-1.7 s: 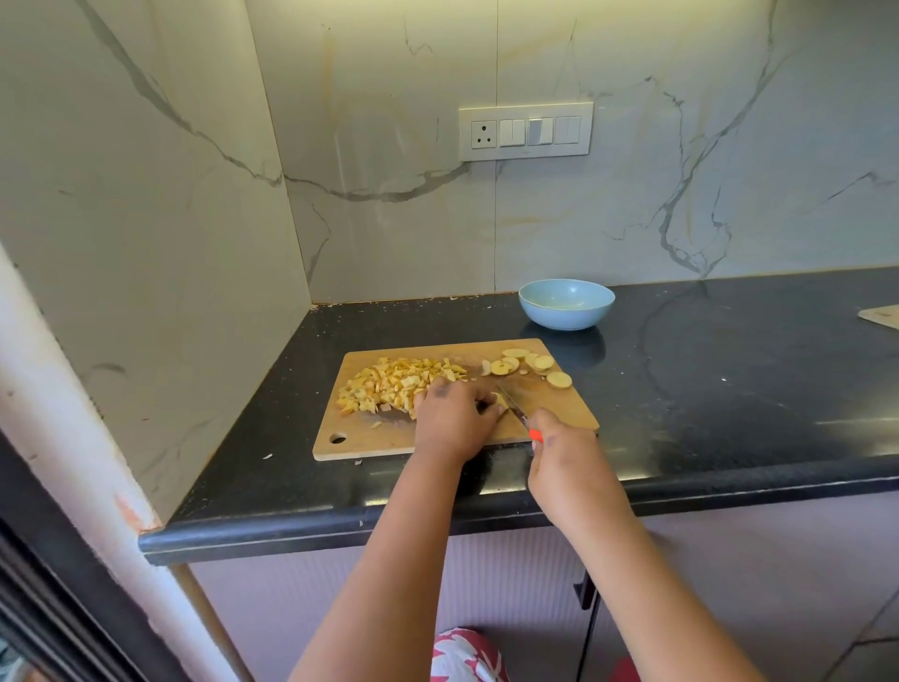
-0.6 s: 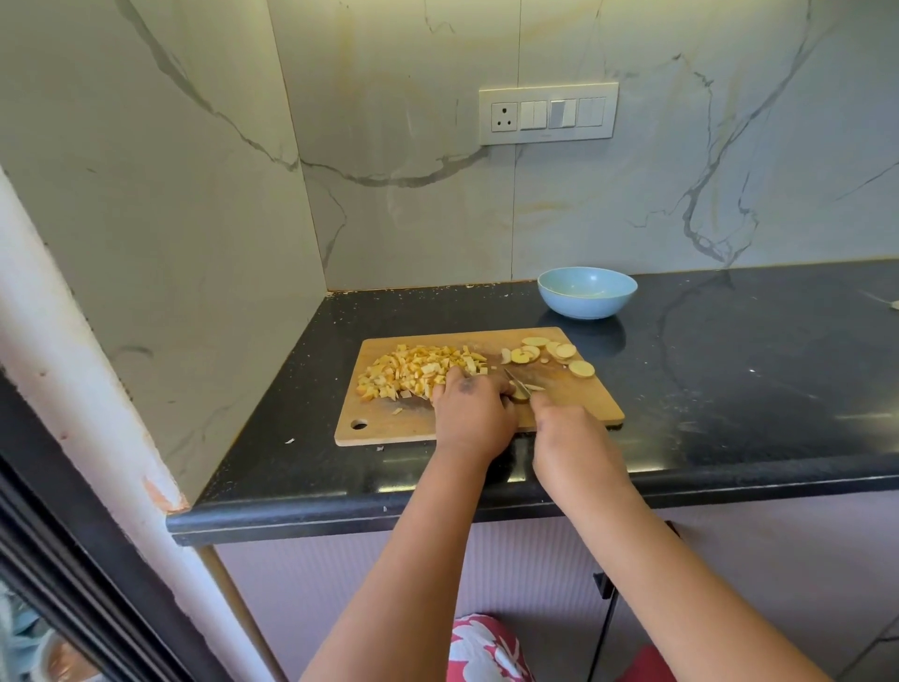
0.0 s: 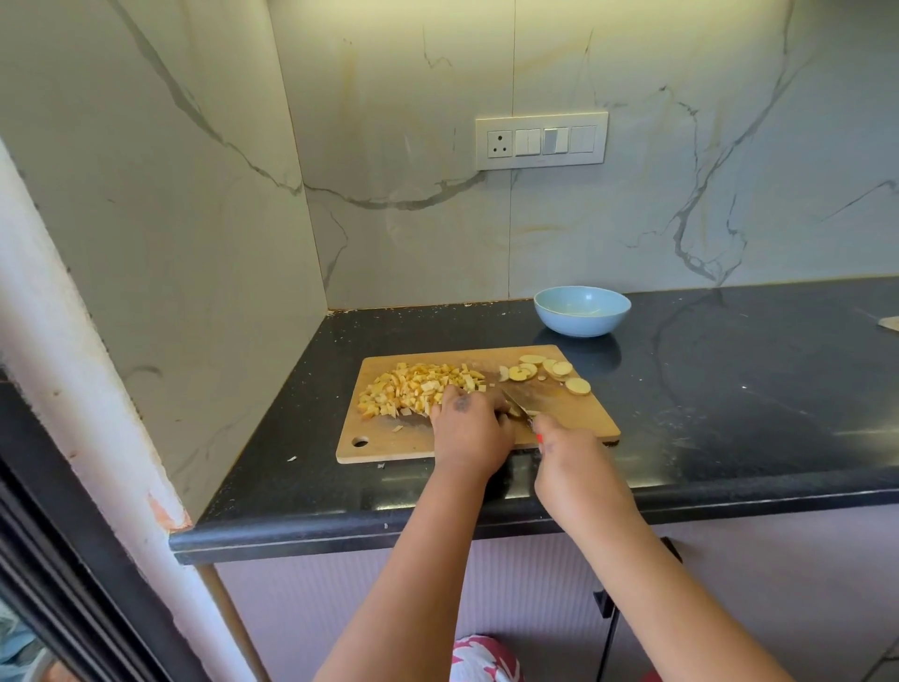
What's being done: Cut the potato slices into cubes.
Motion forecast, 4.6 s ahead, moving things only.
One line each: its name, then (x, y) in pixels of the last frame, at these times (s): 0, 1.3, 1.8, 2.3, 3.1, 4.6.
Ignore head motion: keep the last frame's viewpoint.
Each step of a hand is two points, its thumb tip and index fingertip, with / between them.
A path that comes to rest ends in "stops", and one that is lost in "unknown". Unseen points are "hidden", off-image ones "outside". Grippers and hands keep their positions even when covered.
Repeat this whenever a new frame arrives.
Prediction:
knife with orange-red handle: (525, 415) (548, 404) (548, 404) (555, 399) (570, 382) (536, 412)
left hand: (498, 407)/(505, 406) (526, 392)/(511, 404) (539, 400)/(505, 391) (524, 385)/(497, 384) (545, 402)/(504, 387) (516, 405)/(513, 393)
right hand: (556, 450)/(534, 430) (563, 412)/(552, 402) (565, 412)/(551, 403) (568, 409)/(556, 401) (581, 391)/(575, 383) (554, 423)/(540, 413)

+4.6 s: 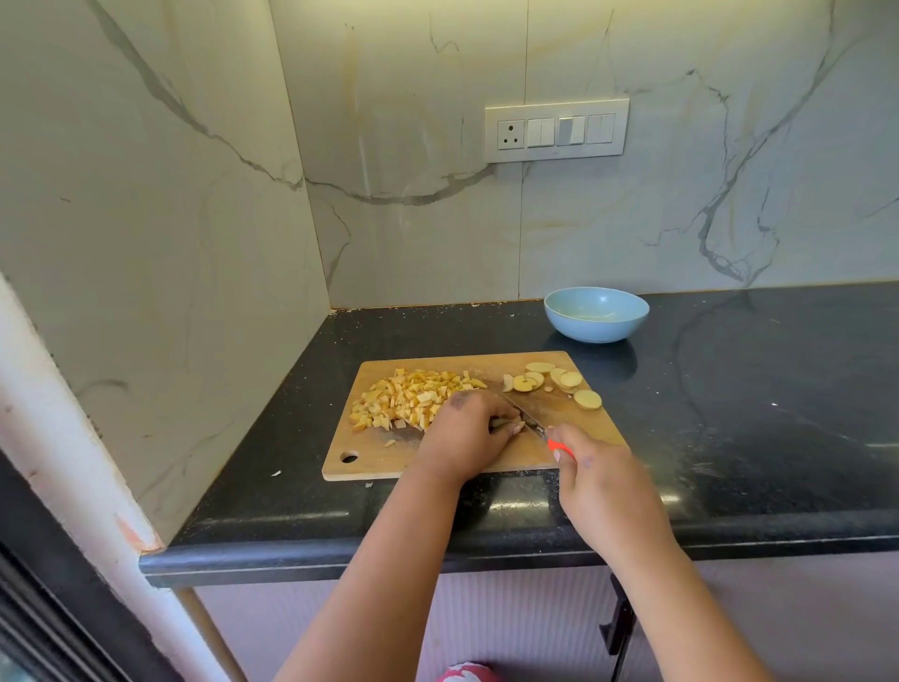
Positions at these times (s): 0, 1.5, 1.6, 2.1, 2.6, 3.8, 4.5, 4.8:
knife with orange-red handle: (539, 430) (536, 430) (534, 437) (519, 436) (527, 435) (567, 362) (576, 362) (622, 358)
left hand: (518, 421)/(516, 406) (506, 419)/(503, 416) (502, 418)/(500, 417) (504, 416)/(501, 417) (498, 427)/(487, 419) (476, 402)/(481, 390) (471, 386)/(466, 366) (429, 375)/(454, 358)
right hand: (558, 444)/(543, 431) (551, 450)/(541, 440) (547, 460)/(539, 450) (550, 459)/(524, 442) (542, 453)/(530, 442) (580, 378)/(571, 368) (589, 377)/(578, 369) (634, 375)/(626, 363)

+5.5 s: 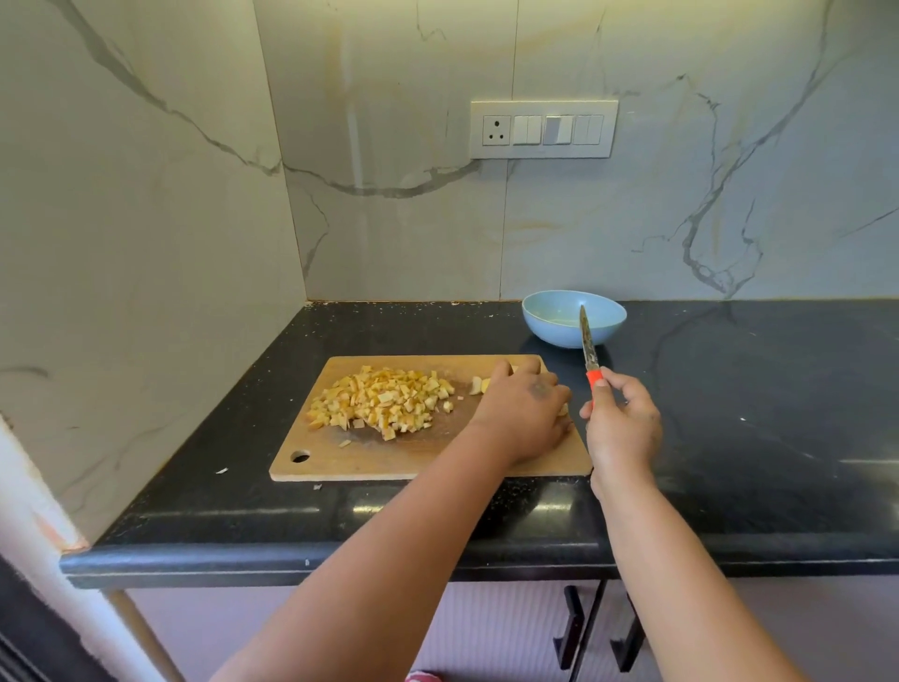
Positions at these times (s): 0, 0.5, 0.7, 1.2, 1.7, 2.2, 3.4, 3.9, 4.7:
knife with orange-red handle: (591, 361) (580, 362) (579, 365) (568, 370) (509, 429) (494, 450) (475, 430) (485, 451) (530, 438)
potato slice: hidden hidden hidden (522, 398) (478, 430) (481, 433) (476, 432) (484, 431) (486, 433)
left hand: (569, 410)/(558, 395) (564, 436)/(532, 411) (560, 444)/(528, 409) (537, 412)/(528, 381) (479, 419)/(476, 401) (473, 427)/(476, 418) (458, 424)/(465, 429) (462, 421)/(464, 420) (458, 429)/(474, 414)
right hand: (607, 380)/(598, 366) (595, 379)/(586, 367) (594, 380)/(586, 370) (583, 384)/(574, 373) (525, 462)/(514, 440) (524, 492)/(501, 462) (500, 470)/(485, 446) (513, 488)/(492, 464) (556, 457)/(536, 446)

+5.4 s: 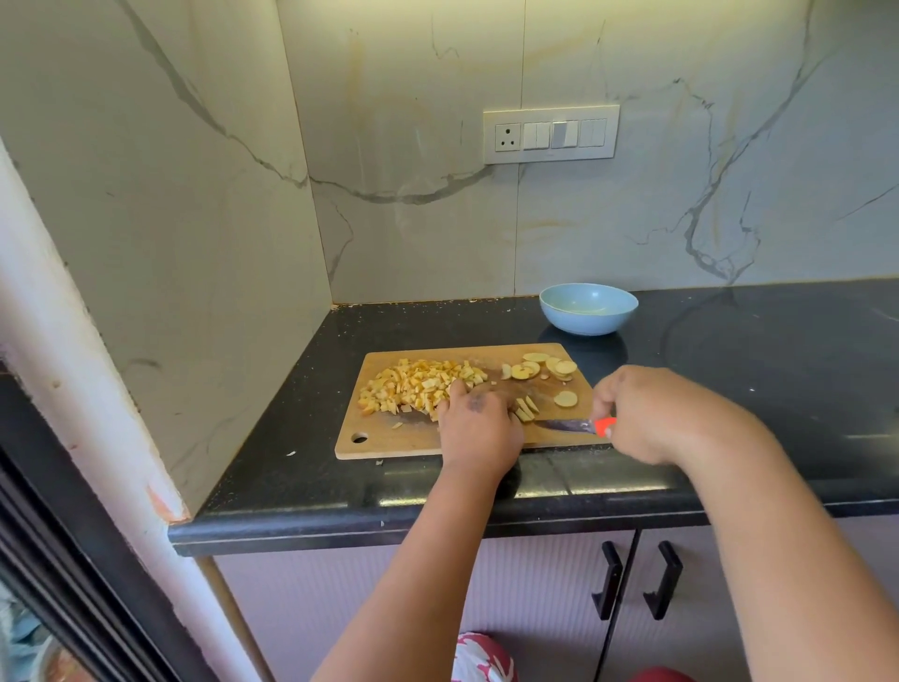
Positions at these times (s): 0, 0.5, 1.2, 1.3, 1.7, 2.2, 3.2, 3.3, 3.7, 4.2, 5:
knife with orange-red handle: (583, 426) (599, 387) (582, 386) (582, 386) (580, 387) (564, 419) (528, 400) (538, 405) (531, 415) (530, 422) (578, 349)
left hand: (502, 407)/(509, 402) (551, 399)/(512, 387) (543, 405)/(544, 398) (543, 403)/(541, 398) (535, 403)/(524, 405) (524, 405)/(516, 398) (511, 401)/(512, 409) (512, 402)/(514, 404) (511, 402)/(500, 376) (506, 403)/(492, 372) (478, 390)/(497, 366)
right hand: (616, 418)/(595, 415) (611, 405)/(601, 393) (598, 412)/(587, 395) (598, 413)/(587, 395) (596, 415)/(586, 395) (580, 433)/(566, 419) (561, 427)/(541, 414) (558, 424)/(544, 404) (565, 448)/(543, 434) (556, 447)/(541, 435) (587, 367)/(578, 358)

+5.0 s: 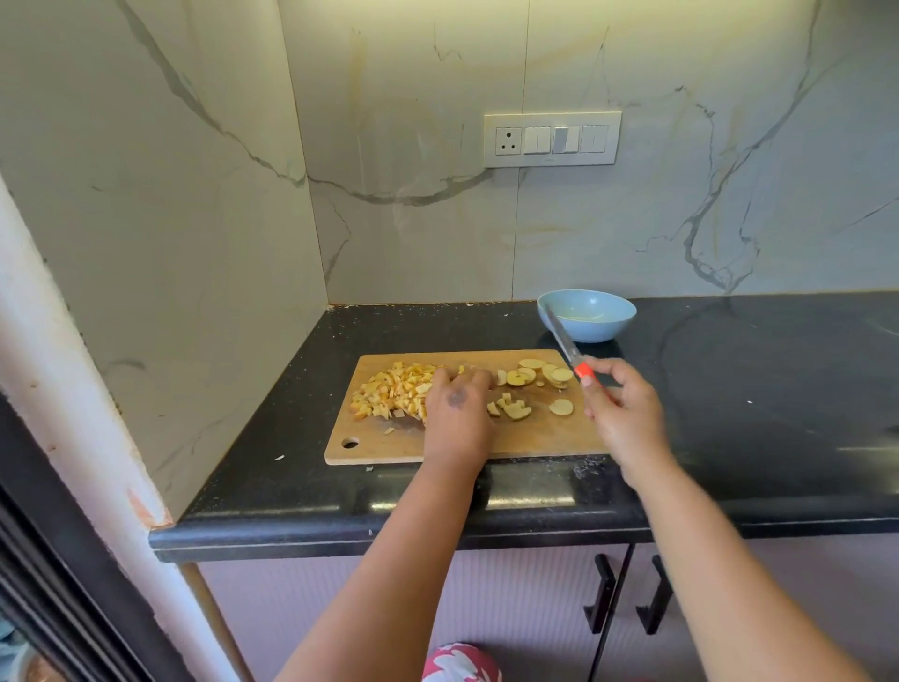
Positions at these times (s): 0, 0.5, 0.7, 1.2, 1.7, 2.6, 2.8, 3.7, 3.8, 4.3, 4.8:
knife with orange-red handle: (575, 357) (573, 364) (574, 363) (592, 363) (591, 361) (542, 416) (577, 432) (566, 430) (577, 426) (609, 389) (588, 391)
potato slice: (560, 406) (560, 406) (560, 406) (560, 406) (547, 409) (520, 413) (519, 413) (518, 413) (518, 414) (539, 415) hidden
left hand: (472, 396)/(492, 373) (549, 417)/(528, 382) (531, 406)/(502, 370) (484, 380)/(497, 366) (566, 411)/(563, 400) (503, 415)/(518, 406) (503, 416)/(518, 405) (502, 417)/(513, 411) (501, 417)/(508, 417) (521, 406)/(524, 407) (550, 406)/(546, 407)
right hand: (583, 376)/(575, 367) (585, 379)/(576, 369) (586, 379)/(577, 367) (601, 377)/(595, 366) (600, 374)/(595, 364) (574, 439)/(551, 426) (618, 436)/(596, 427) (603, 426)/(579, 416) (603, 418)/(588, 422) (620, 408)/(610, 397) (601, 414)/(591, 400)

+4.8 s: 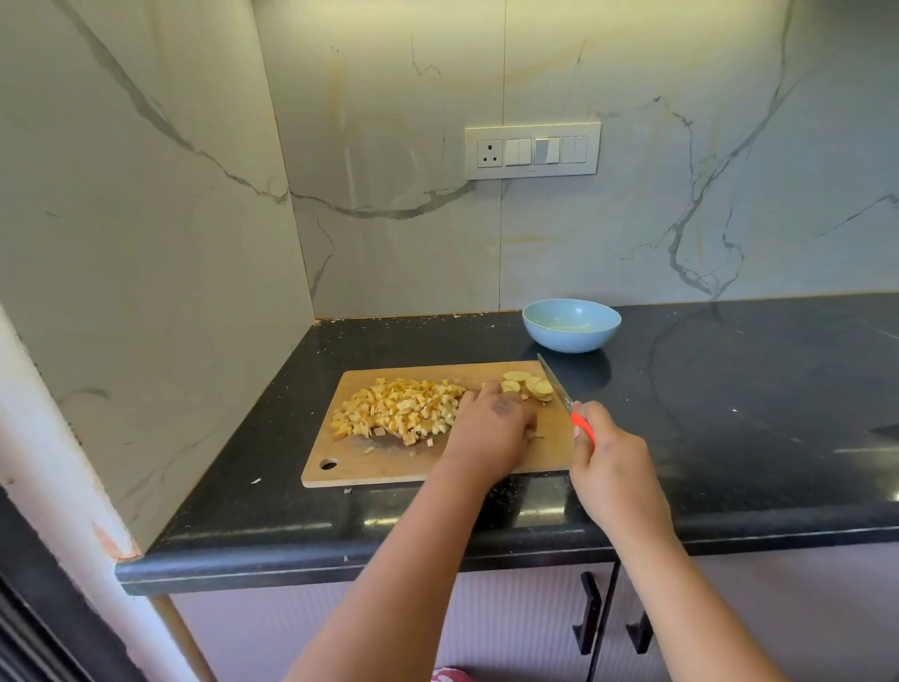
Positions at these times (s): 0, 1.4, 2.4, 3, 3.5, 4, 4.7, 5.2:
knife with orange-red handle: (569, 405) (512, 434) (508, 443) (564, 369) (574, 377) (578, 375) (583, 372) (576, 379)
potato slice: hidden hidden hidden hidden (546, 386) (546, 386) (560, 383) (512, 431)
left hand: (532, 420)/(529, 421) (494, 423)/(495, 432) (480, 426)/(468, 386) (529, 451)/(534, 423) (468, 384)/(461, 382) (447, 375)/(451, 376) (549, 380)/(548, 380) (494, 416)/(493, 407)
right hand: (582, 428)/(573, 413) (555, 472)/(532, 472) (526, 461)/(513, 455) (574, 386)/(566, 381) (585, 389)/(577, 378) (586, 387)/(582, 376) (591, 385)/(589, 373) (586, 395)/(579, 381)

